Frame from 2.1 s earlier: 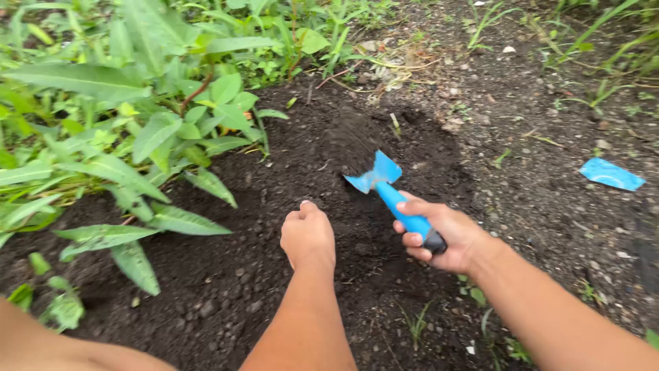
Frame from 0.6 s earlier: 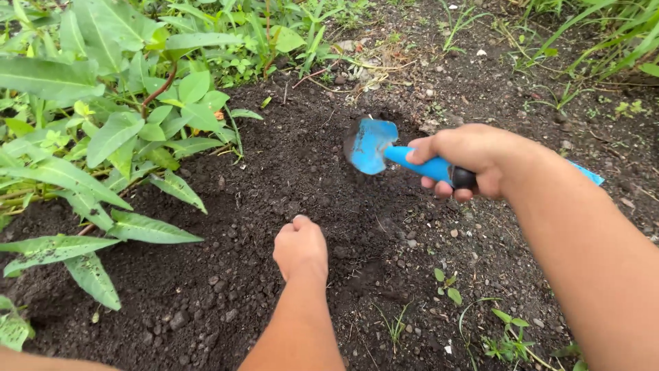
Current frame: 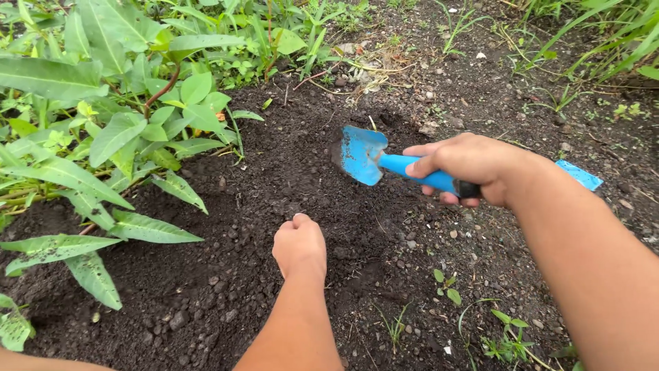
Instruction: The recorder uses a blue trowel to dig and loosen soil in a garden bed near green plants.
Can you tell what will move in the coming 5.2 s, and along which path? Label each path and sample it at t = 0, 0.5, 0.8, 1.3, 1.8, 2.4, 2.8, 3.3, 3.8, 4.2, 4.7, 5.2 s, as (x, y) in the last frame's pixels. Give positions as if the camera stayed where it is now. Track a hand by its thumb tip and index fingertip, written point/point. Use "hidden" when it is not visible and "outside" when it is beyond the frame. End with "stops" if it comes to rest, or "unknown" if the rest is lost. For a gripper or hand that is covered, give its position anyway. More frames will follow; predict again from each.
blue hand trowel: (397, 164) (393, 163) (393, 177) (389, 180) (383, 183) (395, 192) (389, 188) (373, 189) (366, 193) (364, 196) (386, 166) (372, 177)
left hand: (296, 218)/(310, 231) (299, 218)/(310, 231) (299, 216)/(308, 227) (300, 215)/(312, 229) (300, 214)/(313, 230) (302, 214)/(313, 229) (302, 214)/(312, 228) (298, 211)/(302, 222) (302, 210)/(306, 223) (302, 204)/(311, 221) (304, 210)/(314, 225) (306, 211)/(315, 225)
right hand: (409, 171)/(403, 155) (402, 173)/(397, 154) (401, 188)/(400, 170) (402, 189)/(398, 170) (398, 193)/(397, 175) (425, 197)/(407, 190) (410, 192)/(398, 184) (388, 195)/(377, 185) (380, 205)/(376, 192) (368, 214)/(368, 210) (389, 180)/(390, 179) (377, 192)/(376, 190)

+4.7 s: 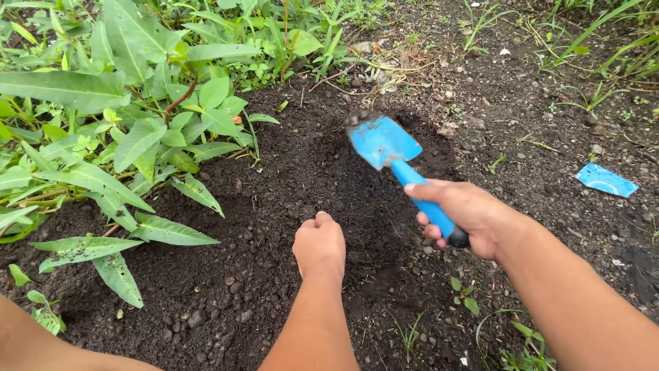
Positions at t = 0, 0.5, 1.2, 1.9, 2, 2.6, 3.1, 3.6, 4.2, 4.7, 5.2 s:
blue hand trowel: (403, 172) (388, 184) (396, 184) (402, 197) (404, 197) (443, 174) (496, 163) (472, 168) (437, 176) (426, 172) (422, 223)
left hand: (319, 215)/(329, 230) (321, 217)/(330, 230) (324, 213)/(330, 226) (337, 218)/(343, 231) (338, 220)/(344, 233) (342, 221)/(345, 235) (338, 220)/(342, 234) (331, 223)/(339, 237) (328, 221)/(338, 238) (336, 220)/(347, 235) (317, 230)/(327, 244)
right hand: (406, 187)/(407, 185) (393, 200)/(393, 196) (402, 200)/(401, 196) (410, 213)/(406, 212) (412, 213)/(408, 214) (449, 181)/(445, 192) (493, 178)/(492, 182) (472, 185)/(474, 184) (448, 189)/(448, 198) (444, 189)/(435, 178) (450, 226)/(439, 219)

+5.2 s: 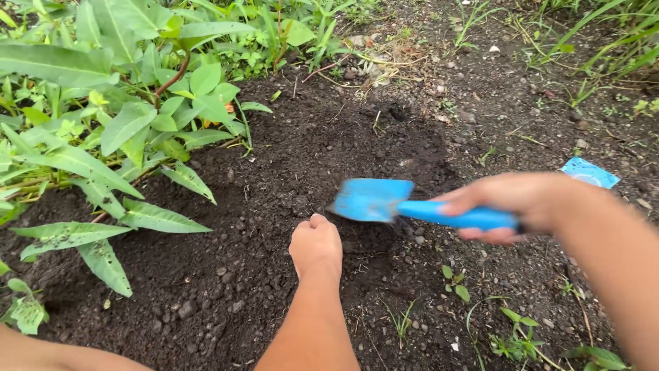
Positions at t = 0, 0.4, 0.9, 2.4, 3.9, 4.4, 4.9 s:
blue hand trowel: (417, 209) (359, 227) (361, 214) (456, 150) (408, 199) (388, 202) (410, 191)
right hand: (445, 212)/(433, 206) (379, 239)/(367, 232) (378, 233)/(371, 218) (475, 178)/(461, 151) (426, 197)/(413, 193) (407, 203)/(396, 196) (439, 192)/(421, 188)

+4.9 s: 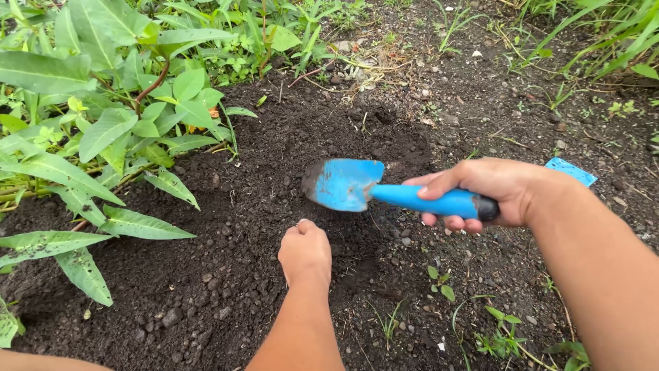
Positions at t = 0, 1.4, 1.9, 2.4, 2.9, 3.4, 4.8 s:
blue hand trowel: (393, 194) (369, 197) (360, 193) (348, 208) (368, 201) (442, 140) (370, 202)
right hand: (421, 194)/(404, 190) (392, 196)/(379, 191) (383, 204)/(371, 186) (377, 221)/(365, 201) (406, 215)/(384, 202) (464, 144)/(456, 145) (365, 240)/(374, 219)

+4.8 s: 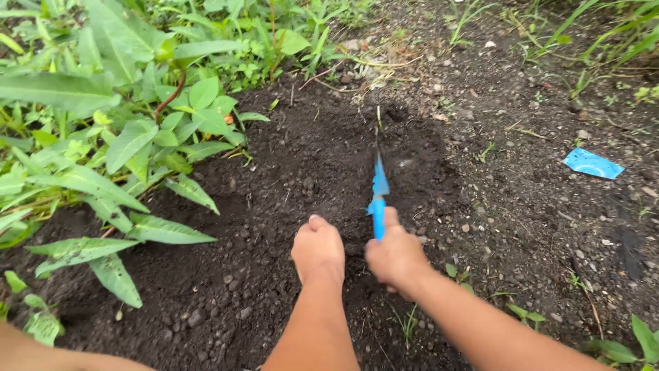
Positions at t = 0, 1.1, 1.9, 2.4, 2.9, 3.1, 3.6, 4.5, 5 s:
blue hand trowel: (379, 202) (368, 226) (376, 160) (334, 153) (335, 139) (346, 180) (340, 172) (375, 146) (388, 150)
right hand: (375, 241)/(384, 219) (355, 281)/(378, 249) (385, 191)/(378, 170) (376, 183)/(349, 151) (384, 168)/(357, 154) (384, 195)/(358, 179) (378, 184)/(348, 164) (406, 168)/(382, 146) (411, 178)/(403, 157)

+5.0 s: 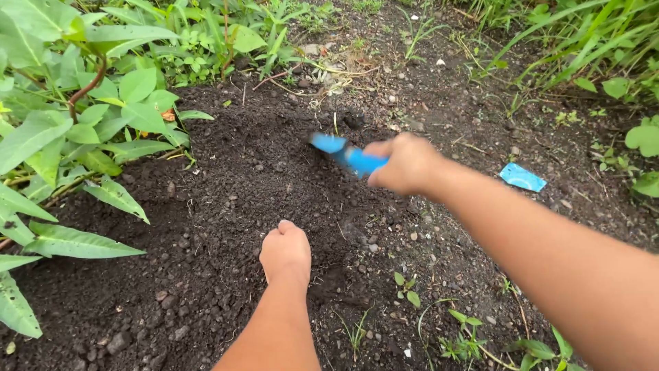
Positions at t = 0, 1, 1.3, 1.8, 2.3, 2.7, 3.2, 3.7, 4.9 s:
blue hand trowel: (351, 156) (376, 172) (449, 177) (425, 207) (437, 192) (445, 187) (427, 190) (431, 170) (428, 176)
left hand: (279, 224)/(289, 237) (324, 225)/(310, 231) (322, 232)/(311, 239) (339, 203)/(336, 214) (331, 209)/(327, 219) (330, 208)/(327, 219) (331, 209)/(328, 220) (321, 211)/(320, 223) (331, 215)/(327, 226)
right hand: (373, 185)/(366, 164) (386, 189)/(377, 172) (453, 175)/(446, 178) (429, 210)/(427, 210) (444, 198)/(446, 205) (441, 204)/(442, 190) (431, 194)/(436, 197) (438, 168)/(440, 179) (417, 198)/(427, 177)

